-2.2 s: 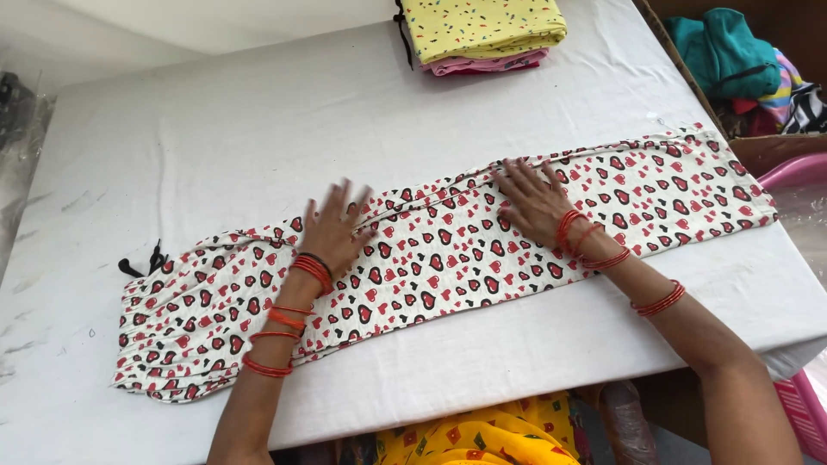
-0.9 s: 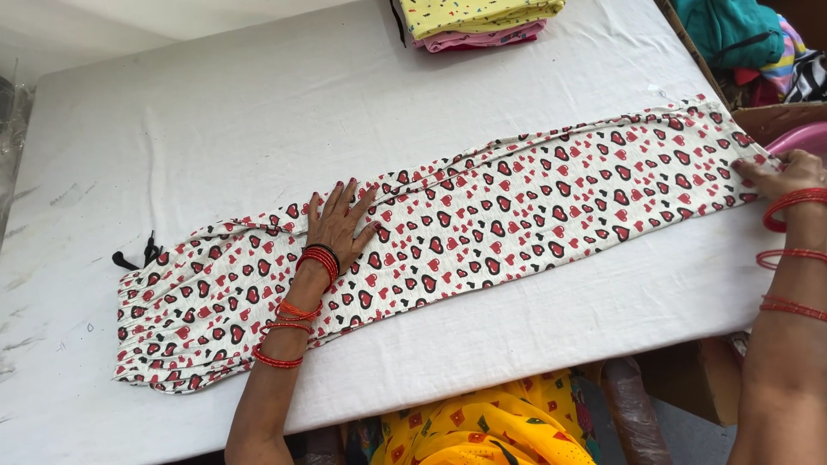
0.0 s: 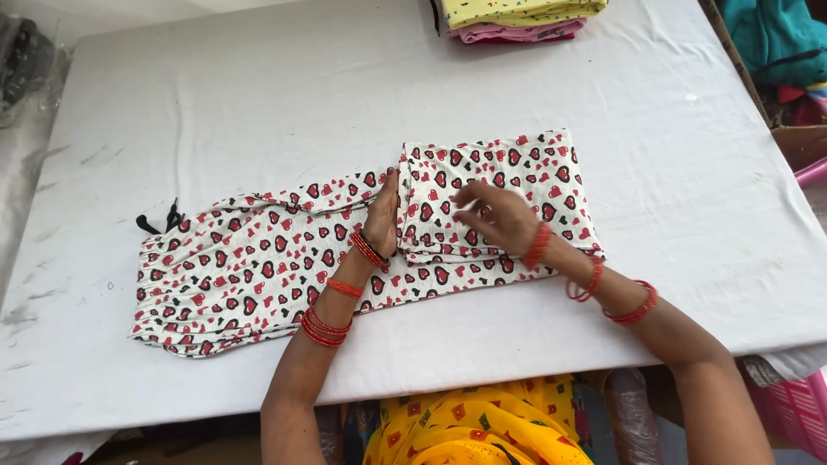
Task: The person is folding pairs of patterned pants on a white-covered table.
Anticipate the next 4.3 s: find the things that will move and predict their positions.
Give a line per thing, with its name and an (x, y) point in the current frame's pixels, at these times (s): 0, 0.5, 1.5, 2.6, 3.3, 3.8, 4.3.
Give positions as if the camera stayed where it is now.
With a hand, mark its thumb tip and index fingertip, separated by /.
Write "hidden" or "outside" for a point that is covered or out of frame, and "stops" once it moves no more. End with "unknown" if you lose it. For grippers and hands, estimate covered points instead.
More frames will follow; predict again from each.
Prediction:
white heart-print pants: (401, 245) (402, 242) (403, 241) (403, 230) (473, 226) (449, 233) (423, 239)
left hand: (387, 173)/(395, 172) (394, 174)/(419, 177) (426, 204)/(416, 146) (358, 178)/(358, 114) (441, 206)/(440, 148) (354, 252)/(348, 192) (283, 266)/(274, 200)
right hand: (459, 220)/(454, 208) (417, 256)/(425, 235) (422, 326)/(402, 300) (534, 247)/(526, 246) (609, 250)/(611, 235) (569, 276)/(577, 277) (540, 295)/(545, 281)

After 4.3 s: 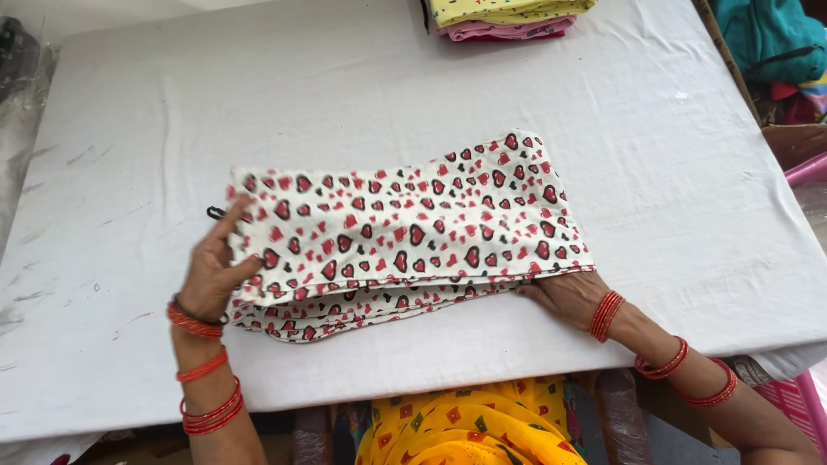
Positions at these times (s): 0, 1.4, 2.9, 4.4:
left hand: (265, 265)/(255, 200) (273, 208)/(272, 185) (395, 248)/(378, 205) (445, 250)/(435, 197)
right hand: (523, 288)/(528, 274) (512, 120)/(535, 117) (505, 277)/(482, 247) (456, 220)/(445, 181)

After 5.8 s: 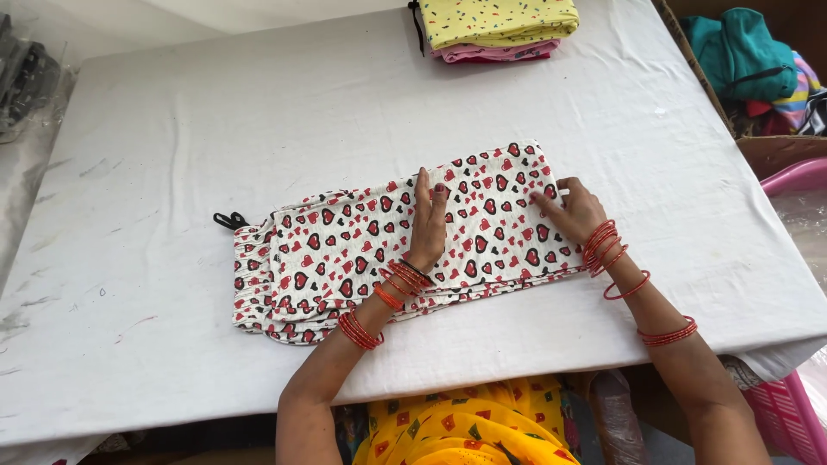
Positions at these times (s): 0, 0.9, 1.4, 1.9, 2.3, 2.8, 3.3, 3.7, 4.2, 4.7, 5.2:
white heart-print pants: (413, 245) (521, 231) (429, 242) (418, 241) (413, 243) stops
left hand: (439, 189)/(421, 170) (523, 199)/(522, 174) (474, 284)/(486, 263) (471, 329)/(472, 327) (442, 318)/(463, 310) (516, 320)/(500, 293) (507, 310)/(497, 308) (419, 218)/(408, 189) (370, 204)/(359, 180) (430, 299)/(427, 246) (376, 220)/(352, 175)
right hand: (532, 198)/(563, 190) (650, 144)/(637, 142) (369, 215)/(373, 176) (348, 238)/(348, 209) (398, 199)/(386, 177) (443, 166)/(455, 183) (435, 161)/(454, 184) (432, 204)/(436, 162) (453, 214)/(472, 164) (447, 321)/(423, 276) (469, 272)/(455, 239)

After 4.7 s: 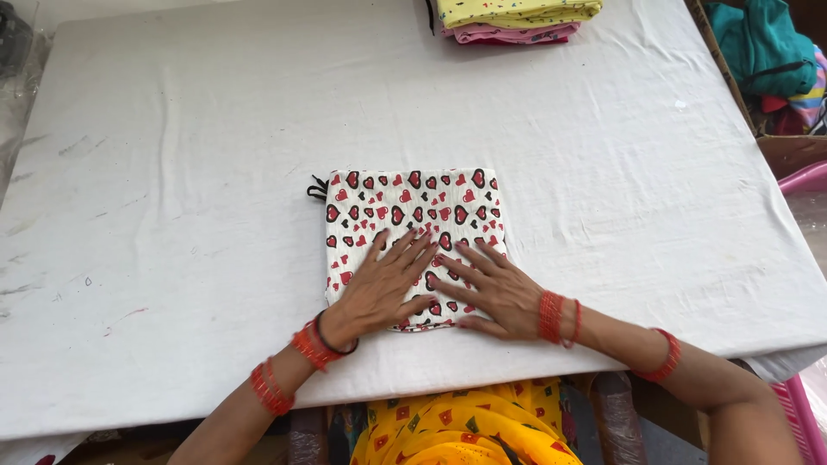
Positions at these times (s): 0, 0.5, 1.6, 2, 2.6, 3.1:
white heart-print pants: (415, 245) (415, 245) (415, 245) (414, 245) (412, 252) (488, 196)
left hand: (437, 300)/(434, 244) (383, 216)/(357, 167) (381, 253)/(360, 214) (362, 265)/(319, 215) (343, 247)/(337, 251) (381, 169)/(364, 117)
right hand: (454, 324)/(430, 277) (479, 274)/(464, 238) (462, 308)/(454, 246) (524, 253)/(517, 210) (483, 273)/(494, 238) (572, 178)/(546, 155)

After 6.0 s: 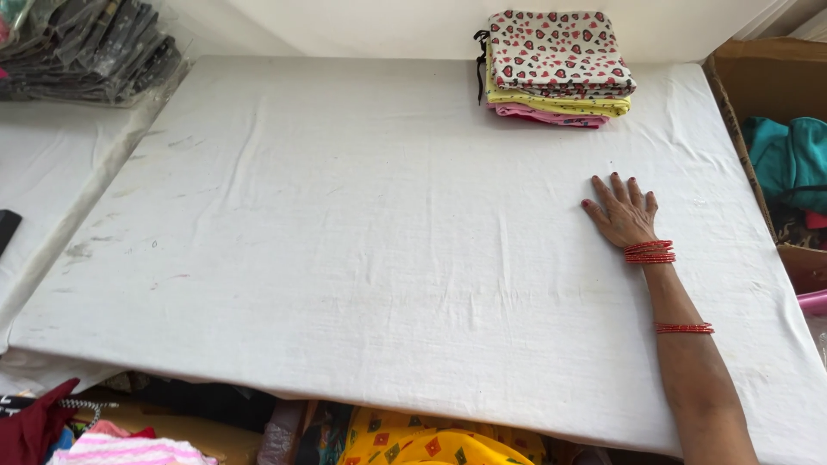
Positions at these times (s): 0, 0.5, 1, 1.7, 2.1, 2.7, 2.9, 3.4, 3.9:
pink pants with small white hearts: hidden hidden hidden (379, 335) (393, 315) (398, 340) (400, 340) (394, 344) (393, 348)
right hand: (584, 205)/(595, 178) (591, 207)/(600, 180) (587, 209)/(595, 184) (459, 319)/(459, 300) (470, 308)/(456, 304) (449, 307)/(449, 261) (470, 307)/(462, 293) (462, 305)/(464, 285) (469, 301)/(469, 297)

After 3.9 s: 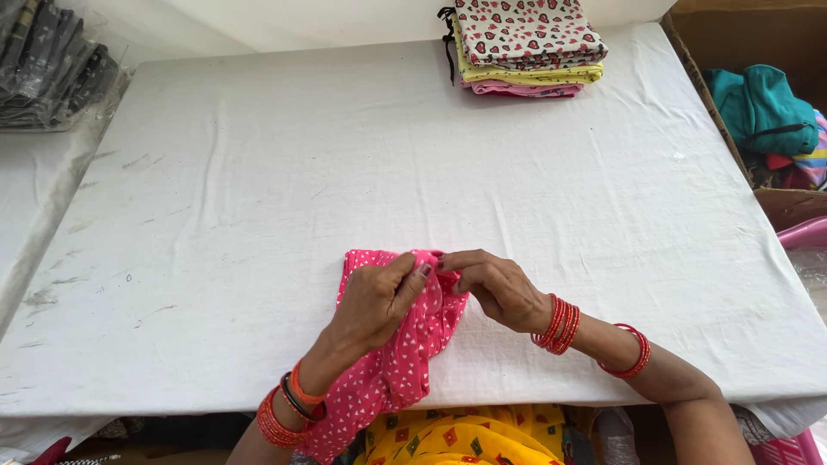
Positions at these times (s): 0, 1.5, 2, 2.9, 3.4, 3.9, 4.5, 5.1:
pink pants with small white hearts: (388, 338) (334, 97) (435, 224) (459, 245) (460, 245) (423, 174) (423, 194) (351, 296)
left hand: (425, 271)/(418, 281) outside (496, 104)/(507, 99) (411, 169)/(410, 148) (406, 262)/(402, 224) (327, 119)/(320, 55) (323, 225)/(331, 206) (270, 237)/(258, 208)
right hand: (457, 281)/(457, 276) outside (538, 125)/(527, 111) (507, 172)/(505, 159) (670, 177)/(686, 154) (599, 175)/(598, 170) (635, 215)/(641, 196) (528, 181)/(519, 165)

